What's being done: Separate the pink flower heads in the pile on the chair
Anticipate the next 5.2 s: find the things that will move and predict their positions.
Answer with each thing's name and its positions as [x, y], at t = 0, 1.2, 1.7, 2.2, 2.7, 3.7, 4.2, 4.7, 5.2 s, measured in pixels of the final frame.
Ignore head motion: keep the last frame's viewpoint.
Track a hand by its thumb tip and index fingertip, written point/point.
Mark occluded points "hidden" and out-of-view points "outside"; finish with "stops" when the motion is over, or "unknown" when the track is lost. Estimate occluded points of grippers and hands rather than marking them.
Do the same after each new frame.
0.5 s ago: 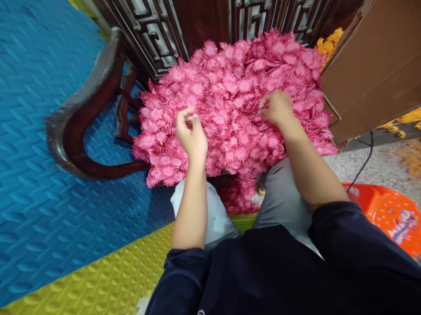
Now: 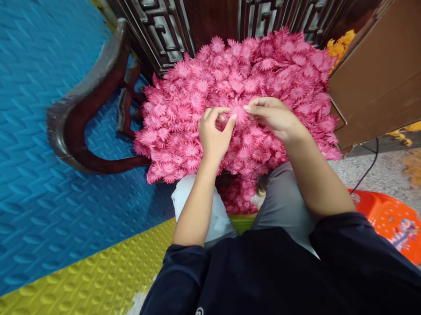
stack of pink flower heads: [237, 110] [234, 111] [231, 112] [232, 112] [234, 113] [230, 113] [227, 112] [228, 114] [234, 113]
left hand: [234, 115]/[231, 113] [233, 111]/[231, 118] [230, 108]/[223, 125] [233, 110]/[226, 122] [235, 111]/[230, 120] [229, 113]/[227, 119] [226, 111]/[222, 121] [228, 115]/[223, 119] [237, 115]/[234, 121]
right hand: [241, 107]/[249, 111] [238, 101]/[235, 111] [237, 111]/[231, 108] [237, 111]/[233, 111] [235, 116]/[237, 115] [231, 115]/[230, 113] [231, 110]/[229, 116] [229, 117]/[230, 116] [233, 107]/[237, 115]

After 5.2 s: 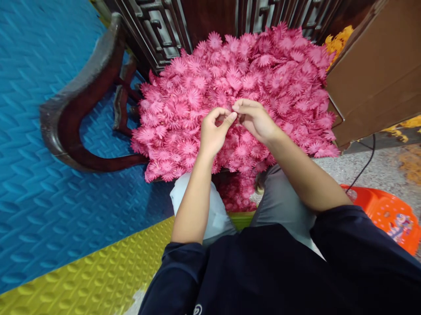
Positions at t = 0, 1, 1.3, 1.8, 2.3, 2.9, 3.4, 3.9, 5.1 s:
stack of pink flower heads: [233, 109] [228, 104] [228, 105] [228, 108] [227, 107] [228, 108] [227, 111] [238, 102] [228, 111]
left hand: [235, 112]/[232, 118] [219, 105]/[222, 110] [218, 104]/[224, 110] [227, 110]/[221, 120] [227, 107]/[223, 115] [226, 108]/[226, 112] [222, 107]/[221, 118] [176, 102]/[172, 104] [228, 113]/[225, 120]
right hand: [231, 103]/[235, 112] [229, 104]/[231, 105] [229, 105]/[229, 106] [226, 112]/[225, 113] [227, 101]/[226, 113] [232, 100]/[230, 108] [227, 105]/[229, 112] [246, 96]/[245, 99] [227, 111]/[227, 113]

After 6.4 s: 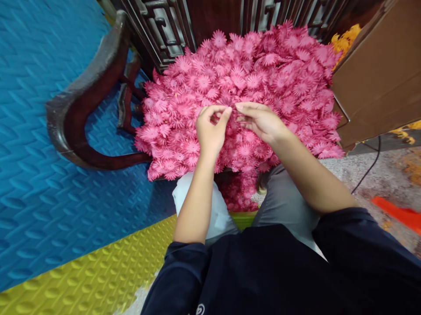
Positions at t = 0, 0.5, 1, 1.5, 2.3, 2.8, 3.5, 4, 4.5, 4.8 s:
pink flower head: hidden hidden [191, 101] [185, 109] [185, 109] hidden hidden hidden hidden hidden
left hand: [228, 108]/[227, 112] [227, 113]/[229, 118] [182, 103]/[187, 109] [232, 110]/[231, 111] [228, 111]/[229, 118] [207, 101]/[200, 103] [228, 111]/[229, 113] [187, 100]/[190, 108] [230, 110]/[230, 113] [225, 112]/[227, 118]
right hand: [236, 106]/[234, 106] [231, 112]/[231, 112] [241, 103]/[239, 104] [232, 109]/[232, 110] [237, 104]/[235, 105] [242, 101]/[238, 102] [231, 111]/[231, 110] [243, 99]/[242, 101] [231, 110]/[232, 109] [228, 112]/[231, 111]

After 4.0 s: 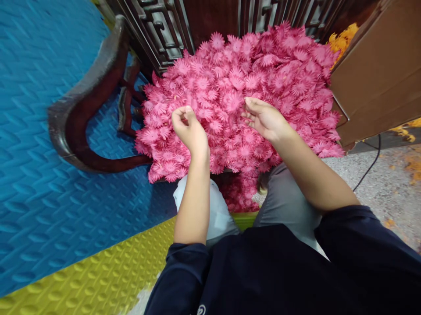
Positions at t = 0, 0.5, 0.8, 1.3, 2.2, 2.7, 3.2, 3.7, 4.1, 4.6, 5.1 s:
stack of pink flower heads: [234, 102] [231, 111] [229, 111] [229, 109] [230, 111] [233, 102] [230, 108] [230, 107] [235, 103] [230, 108] [230, 112]
left hand: [186, 102]/[189, 110] [229, 111]/[229, 114] [224, 113]/[227, 119] [184, 100]/[181, 103] [229, 112]/[228, 118] [179, 107]/[180, 109] [231, 112]/[231, 114] [229, 114]/[231, 118] unknown
right hand: [242, 100]/[241, 102] [230, 112]/[231, 110] [228, 113]/[230, 113] [238, 103]/[237, 103] [231, 112]/[231, 111] [243, 101]/[240, 101] [232, 108]/[230, 107] [231, 111]/[231, 112] [244, 102]/[241, 102] [232, 110]/[231, 109] [230, 112]/[230, 112]

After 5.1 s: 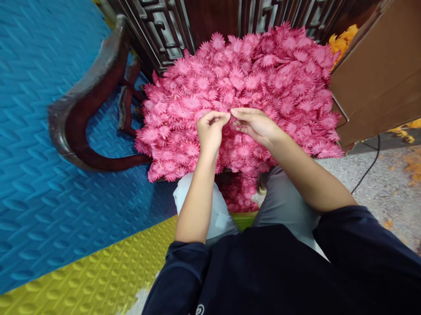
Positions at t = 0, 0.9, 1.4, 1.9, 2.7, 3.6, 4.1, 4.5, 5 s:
left hand: [228, 116]/[228, 116] [203, 99]/[205, 108] [224, 107]/[225, 112] [227, 108]/[226, 115] [243, 114]/[237, 118] [215, 104]/[218, 110] [228, 108]/[219, 103] [230, 111]/[224, 102] [227, 112]/[222, 109]
right hand: [229, 112]/[230, 112] [242, 106]/[241, 106] [228, 110]/[231, 112] [228, 108]/[233, 114] [238, 106]/[237, 110] [224, 115]/[229, 114] [229, 106]/[237, 113] [233, 101]/[232, 110] [230, 106]/[228, 110]

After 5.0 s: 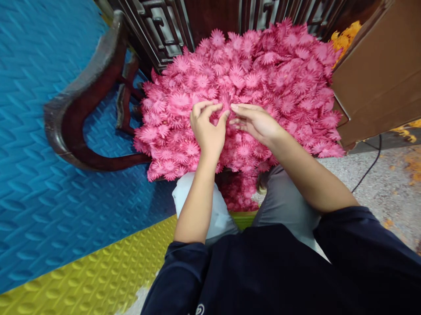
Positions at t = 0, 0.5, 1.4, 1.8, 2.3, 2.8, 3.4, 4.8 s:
left hand: [228, 111]/[222, 107] [229, 109]/[225, 113] [229, 110]/[226, 109] [230, 113]/[228, 114] [221, 110]/[220, 114] [199, 103]/[192, 100] [224, 108]/[226, 112] [225, 108]/[230, 112]
right hand: [230, 105]/[228, 109] [234, 96]/[230, 113] [235, 109]/[235, 110] [234, 112]/[234, 113] [232, 112]/[231, 113] [238, 109]/[238, 108] [235, 109]/[235, 109] [241, 107]/[240, 109]

